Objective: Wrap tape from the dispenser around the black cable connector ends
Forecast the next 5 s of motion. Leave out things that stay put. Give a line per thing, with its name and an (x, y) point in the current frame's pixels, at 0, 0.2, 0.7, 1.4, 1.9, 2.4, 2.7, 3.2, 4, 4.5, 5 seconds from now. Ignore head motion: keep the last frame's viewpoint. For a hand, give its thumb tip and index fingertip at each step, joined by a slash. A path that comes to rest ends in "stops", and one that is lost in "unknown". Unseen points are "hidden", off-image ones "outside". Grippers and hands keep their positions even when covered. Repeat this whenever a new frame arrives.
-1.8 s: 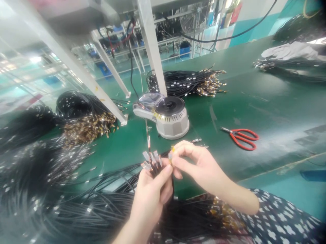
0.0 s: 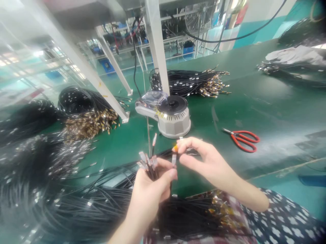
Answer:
bunch of black cables with silver connectors: (152, 171) (152, 170) (154, 168) (155, 170) (157, 172) (157, 173) (156, 173) (154, 170) (157, 169) (163, 167) (152, 166)
piece of yellow tape: (175, 148) (182, 160) hidden hidden (176, 163) (176, 163) (174, 163) (173, 163) hidden hidden hidden
left hand: (177, 168)/(172, 170) (175, 164)/(171, 162) (178, 164)/(170, 168) (179, 168)/(171, 160) (181, 169)/(175, 161) (182, 169)/(176, 163) (179, 169)/(177, 164) (176, 167)/(171, 170) (179, 168)/(173, 175) (180, 168)/(179, 169) (172, 163)/(173, 164)
right hand: (180, 155)/(183, 157) (189, 149)/(183, 149) (184, 152)/(180, 153) (179, 165)/(185, 170) (178, 165)/(183, 169) (178, 164)/(183, 169) (176, 163)/(182, 167) (176, 162)/(178, 167) (175, 165)/(179, 166) (182, 154)/(180, 157) (179, 164)/(184, 172)

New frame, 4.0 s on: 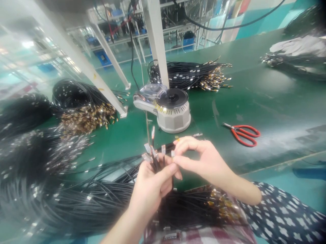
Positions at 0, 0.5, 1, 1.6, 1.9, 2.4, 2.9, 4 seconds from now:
piece of yellow tape: (177, 138) (178, 137) (179, 136) (185, 162) (181, 165) (183, 156) (178, 161) (175, 159)
left hand: (178, 163)/(173, 170) (179, 163)/(179, 164) (171, 158)/(172, 159) (177, 161)/(172, 160) (178, 162)/(172, 167) (179, 164)/(171, 157) (183, 167)/(177, 157) (177, 161)/(173, 159)
right hand: (174, 160)/(178, 161) (182, 149)/(179, 152) (178, 159)/(184, 167) (193, 150)/(190, 159) (185, 152)/(184, 159) (184, 158)/(188, 163) (180, 163)/(186, 167) (178, 159)/(183, 164)

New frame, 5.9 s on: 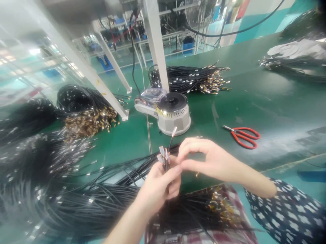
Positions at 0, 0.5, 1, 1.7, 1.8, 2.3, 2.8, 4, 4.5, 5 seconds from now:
bunch of black cables with silver connectors: (166, 165) (170, 165) (177, 161) (181, 169) (182, 171) (182, 179) (179, 181) (183, 161) (178, 162) (177, 159)
red-handled scissors: (241, 135) (241, 135) (241, 135) (246, 157) (245, 172) (244, 181) (243, 185) (211, 135) (202, 142) (229, 134)
left hand: (184, 165)/(182, 167) (184, 167)/(185, 172) (188, 163)/(188, 166) (198, 172)/(199, 173) (200, 175)/(200, 177) (205, 186)/(203, 187) (201, 186)/(198, 185) (191, 164)/(195, 171) (187, 163)/(190, 167) (184, 161)/(188, 164)
right hand: (183, 161)/(182, 163) (172, 158)/(178, 159) (207, 150)/(205, 150) (243, 166)/(235, 167) (241, 181)/(231, 174) (235, 180)/(254, 181) (231, 191)/(255, 187) (190, 148)/(199, 141) (180, 149)/(189, 145) (222, 140)/(221, 133)

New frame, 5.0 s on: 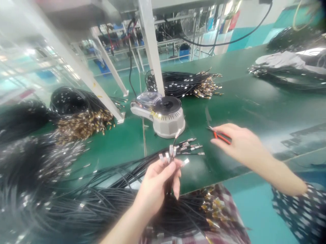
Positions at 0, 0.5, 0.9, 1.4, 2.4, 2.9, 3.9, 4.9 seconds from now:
bunch of black cables with silver connectors: (170, 161) (161, 160) (116, 158) (156, 175) (168, 170) (158, 166) (142, 160) (143, 161)
piece of yellow tape: hidden hidden hidden hidden hidden hidden (151, 114) (162, 121)
left hand: (177, 162)/(181, 165) (169, 162)/(172, 163) (128, 163)/(125, 179) (169, 173)/(165, 172) (180, 174)/(180, 175) (177, 164)/(174, 176) (155, 154)/(159, 157) (156, 154)/(162, 159)
right hand: (214, 142)/(213, 136) (176, 159)/(176, 156) (175, 161)/(177, 158) (166, 157)/(168, 154) (163, 150)/(154, 155) (153, 160)/(152, 155) (154, 114)/(150, 119) (163, 95)/(159, 97)

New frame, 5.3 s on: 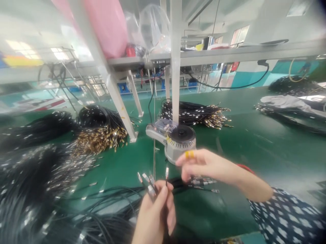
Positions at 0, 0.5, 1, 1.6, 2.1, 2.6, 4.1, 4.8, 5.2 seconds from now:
bunch of black cables with silver connectors: (153, 192) (165, 196) (165, 193) (157, 190) (164, 202) (161, 204) (163, 199) (161, 198) (163, 195)
piece of yellow tape: (187, 155) (190, 197) (189, 182) (189, 165) (182, 171) (183, 186) (179, 189) (179, 189) (180, 186)
piece of yellow tape: (192, 155) (198, 164) (204, 174) (208, 159) (200, 161) (204, 171) stops
left hand: (168, 183)/(172, 189) (186, 194)/(182, 197) (185, 189)/(179, 192) (171, 185)/(173, 187) (185, 198)/(183, 198) (179, 195)/(176, 185) (183, 195)/(178, 193) (181, 193)/(177, 197) (181, 190)/(179, 196)
right hand: (184, 165)/(177, 162) (198, 214)/(205, 230) (185, 193)/(188, 175) (187, 179)/(191, 164) (185, 186)/(186, 168) (184, 188)/(193, 183) (182, 188)/(190, 185) (182, 185)/(191, 179) (182, 183)/(196, 181)

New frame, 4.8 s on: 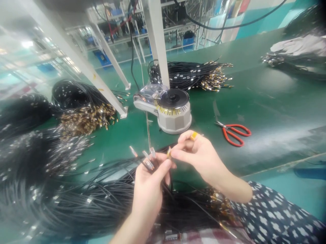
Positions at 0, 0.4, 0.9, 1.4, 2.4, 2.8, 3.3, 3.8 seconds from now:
bunch of black cables with silver connectors: (151, 165) (154, 162) (156, 165) (159, 164) (158, 167) (162, 167) (157, 167) (156, 171)
piece of yellow tape: (194, 136) (195, 134) (188, 135) (193, 131) (180, 158) (180, 156) (179, 154) (179, 151)
left hand: (172, 159)/(169, 162) (172, 156)/(170, 161) (175, 160)/(172, 167) (175, 158)/(176, 162) (178, 159)/(176, 153) (182, 162)/(179, 168) (176, 159)/(174, 163) (174, 162)/(166, 150)
right hand: (172, 152)/(182, 144) (172, 150)/(187, 146) (171, 158)/(179, 144) (178, 140)/(180, 138) (189, 174)/(184, 181) (191, 187)/(174, 166) (181, 162)/(181, 157) (177, 152)/(182, 155)

